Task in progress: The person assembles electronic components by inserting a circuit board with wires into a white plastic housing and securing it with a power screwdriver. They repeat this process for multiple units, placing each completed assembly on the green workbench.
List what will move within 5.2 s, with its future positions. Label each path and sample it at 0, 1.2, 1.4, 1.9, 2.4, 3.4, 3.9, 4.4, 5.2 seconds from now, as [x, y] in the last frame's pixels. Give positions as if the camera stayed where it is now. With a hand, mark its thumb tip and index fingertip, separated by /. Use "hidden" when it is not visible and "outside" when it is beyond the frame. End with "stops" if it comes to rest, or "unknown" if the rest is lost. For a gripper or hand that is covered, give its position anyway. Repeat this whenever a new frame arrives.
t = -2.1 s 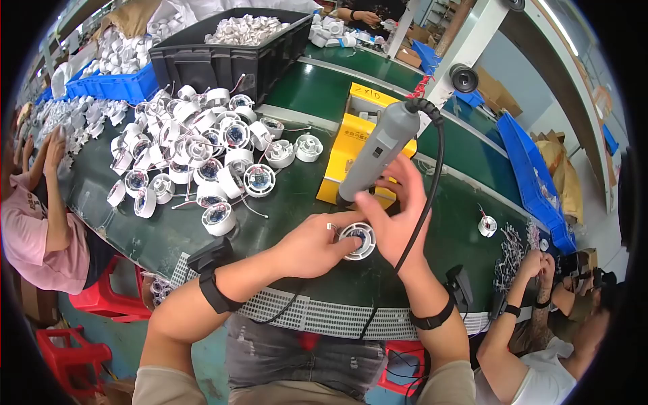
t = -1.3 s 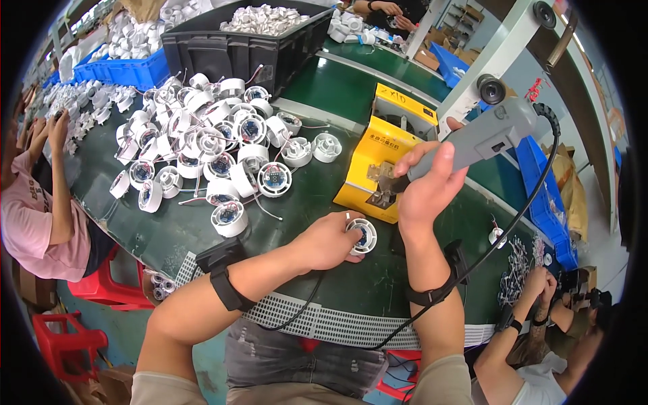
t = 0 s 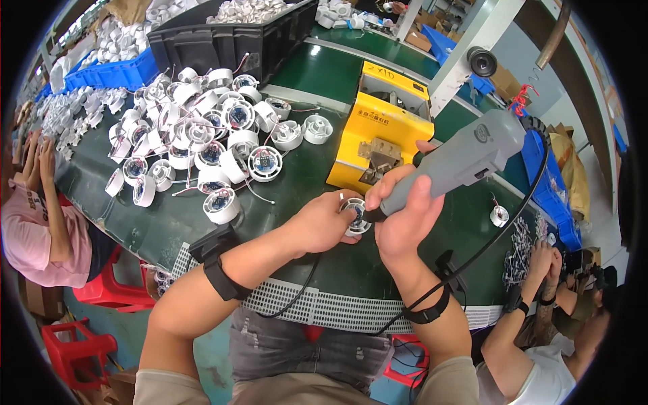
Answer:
gray power screwdriver: [456, 162] [387, 130] [387, 130] [387, 130] [387, 130] [387, 130] [387, 130] [387, 130] [463, 115]
white round housing with wired circuit board: [499, 216] [500, 217] [491, 215] [431, 230] [396, 218] [401, 214] [397, 221] [379, 221] [358, 226]
left hand: [355, 210]/[363, 205] [273, 145]/[278, 106] [300, 171]/[298, 170] [376, 269]/[388, 195] [367, 245]/[378, 178] [358, 207]/[382, 176] [370, 220]/[391, 184] [370, 220]/[375, 195] [360, 222]/[364, 214]
right hand: [426, 176]/[419, 141] [489, 217]/[499, 204] [478, 220]/[485, 211] [394, 231]/[419, 228] [393, 222]/[407, 216] [396, 245]/[394, 227] [377, 236]/[391, 223] [376, 213]/[389, 185] [434, 111]/[445, 94]

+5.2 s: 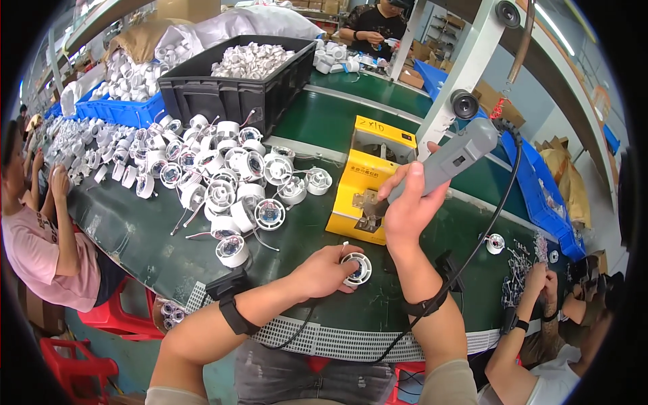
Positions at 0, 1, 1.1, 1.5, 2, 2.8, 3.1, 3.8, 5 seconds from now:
gray power screwdriver: [446, 162] [443, 216] [441, 219] [437, 221] [418, 219] [420, 213] [404, 219] [387, 192] [387, 192]
white round housing with wired circuit board: [355, 268] [353, 264] [353, 266] [354, 266] [340, 270] [349, 260] [351, 265] hidden hidden
white round housing with wired circuit board: [494, 243] [494, 243] [494, 243] [494, 243] [494, 243] [494, 243] [494, 243] [458, 230] [356, 258]
left hand: [358, 264]/[363, 256] [355, 258]/[361, 252] [356, 258]/[363, 252] [355, 258]/[362, 253] [349, 256]/[357, 250] [355, 256]/[361, 253] [352, 257]/[358, 252] [300, 223]/[296, 213] [329, 234]/[357, 227]
right hand: [418, 163]/[429, 143] [408, 223]/[413, 195] [406, 227]/[411, 199] [398, 233]/[403, 202] [374, 238]/[381, 209] [395, 221]/[389, 197] [370, 236]/[372, 205] [458, 242]/[463, 229] [394, 263]/[394, 257]

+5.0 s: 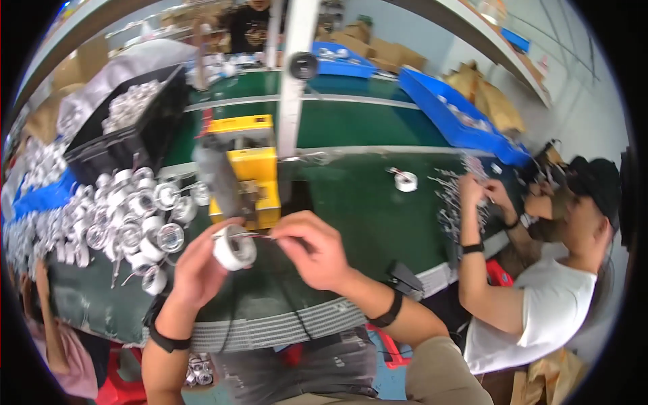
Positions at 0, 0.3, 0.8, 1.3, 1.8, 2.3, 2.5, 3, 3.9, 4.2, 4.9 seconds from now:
gray power screwdriver: [219, 177] [219, 177] [219, 177] [219, 177] [219, 177] [268, 135] [261, 133] [259, 129] [258, 185] [254, 191] [276, 192]
white round housing with wired circuit board: [234, 248] [237, 258] [248, 259] [254, 264] [262, 255] [263, 254] [263, 253] [264, 253] [261, 251] [262, 252] [207, 232]
left hand: [206, 235]/[238, 220] [215, 241]/[247, 220] [235, 239]/[254, 221] [245, 254]/[265, 227] [264, 250]/[264, 232] [263, 250]/[266, 239] [262, 250]/[265, 238] [262, 249]/[266, 239] [261, 245]/[267, 238] [261, 246]/[267, 239] [211, 235]/[204, 217]
right hand: [285, 241]/[279, 235] [277, 254]/[269, 242] [266, 266]/[267, 256] [267, 265]/[269, 254] [270, 229]/[271, 213] [274, 142]/[278, 114] [271, 138]/[271, 117] [268, 135]/[265, 119] [278, 192]/[269, 168] [269, 199]/[264, 175] [306, 198]/[296, 167]

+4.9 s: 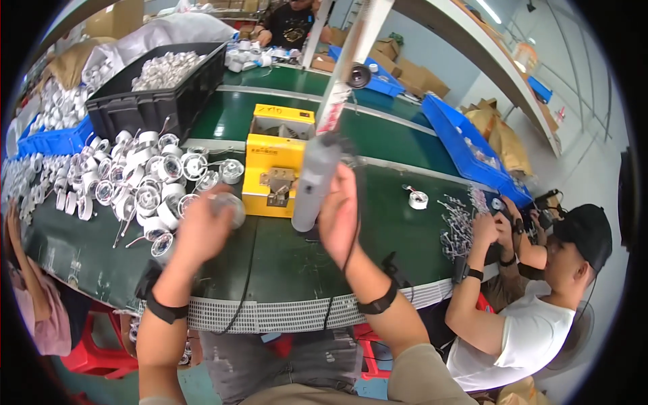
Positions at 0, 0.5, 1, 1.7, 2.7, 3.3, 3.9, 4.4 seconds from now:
gray power screwdriver: [315, 182] [270, 159] [270, 159] [270, 159] [270, 159] [268, 163] [335, 128] [329, 134]
white round housing with wired circuit board: [418, 199] [402, 205] [289, 252] [267, 238] [268, 242] [278, 242] [276, 244] hidden
left hand: [228, 214]/[223, 195] [256, 236]/[253, 215] [294, 251]/[302, 218] [233, 204]/[285, 200] [253, 226]/[285, 220] [281, 241]/[284, 224] [282, 241]/[286, 230] unknown
right hand: [339, 193]/[329, 164] [399, 215]/[407, 205] [292, 268]/[308, 248] [310, 239]/[301, 230] [278, 246]/[290, 219] [268, 205]/[288, 163] [305, 133]/[320, 116] [301, 144]/[311, 131]

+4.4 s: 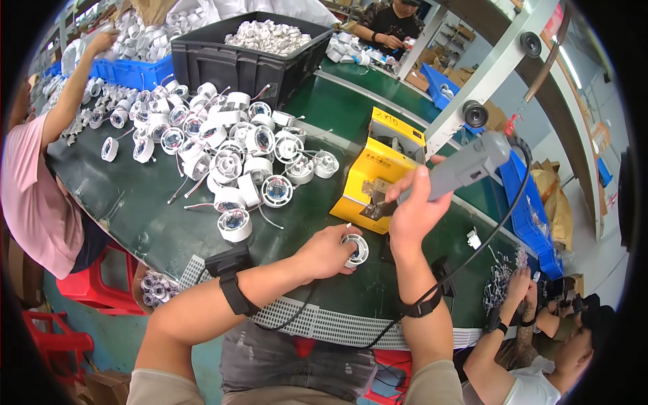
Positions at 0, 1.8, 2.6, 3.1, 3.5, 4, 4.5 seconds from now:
gray power screwdriver: [456, 170] [413, 178] stops
white round housing with wired circuit board: [474, 239] [474, 239] [383, 248] [383, 247] [383, 249] [395, 257] [390, 259]
right hand: [424, 168]/[432, 157] [468, 246]/[475, 240] [379, 253]/[404, 233] [398, 257]/[404, 239] [393, 263]/[395, 243] [383, 267]/[390, 256] [375, 258]/[393, 230]

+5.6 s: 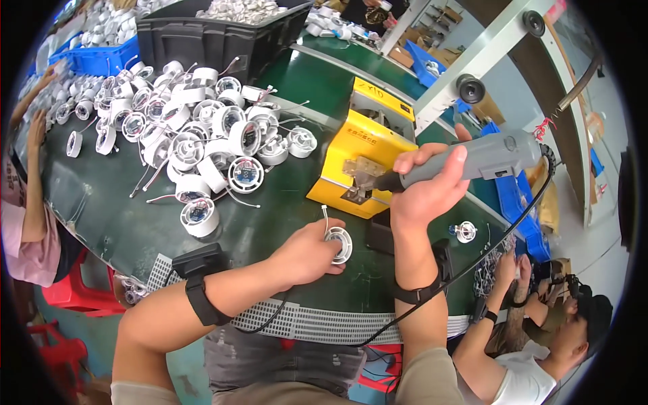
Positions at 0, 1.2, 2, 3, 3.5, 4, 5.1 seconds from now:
gray power screwdriver: [471, 162] [459, 209] [445, 207] [372, 151] stops
white round housing with wired circuit board: [466, 232] [466, 232] [466, 232] [440, 218] [365, 261] [353, 229] [370, 252]
left hand: [341, 244]/[343, 230] [337, 235]/[343, 228] [337, 233]/[343, 226] [293, 180]/[291, 185] [361, 251]/[370, 227] [344, 214]/[353, 202] [365, 252]/[380, 218]
right hand: [466, 150]/[458, 124] [441, 204]/[427, 177] [421, 211]/[407, 184] [431, 225]/[441, 208] [365, 283]/[372, 242] [356, 270]/[389, 236] [372, 262]/[381, 253]

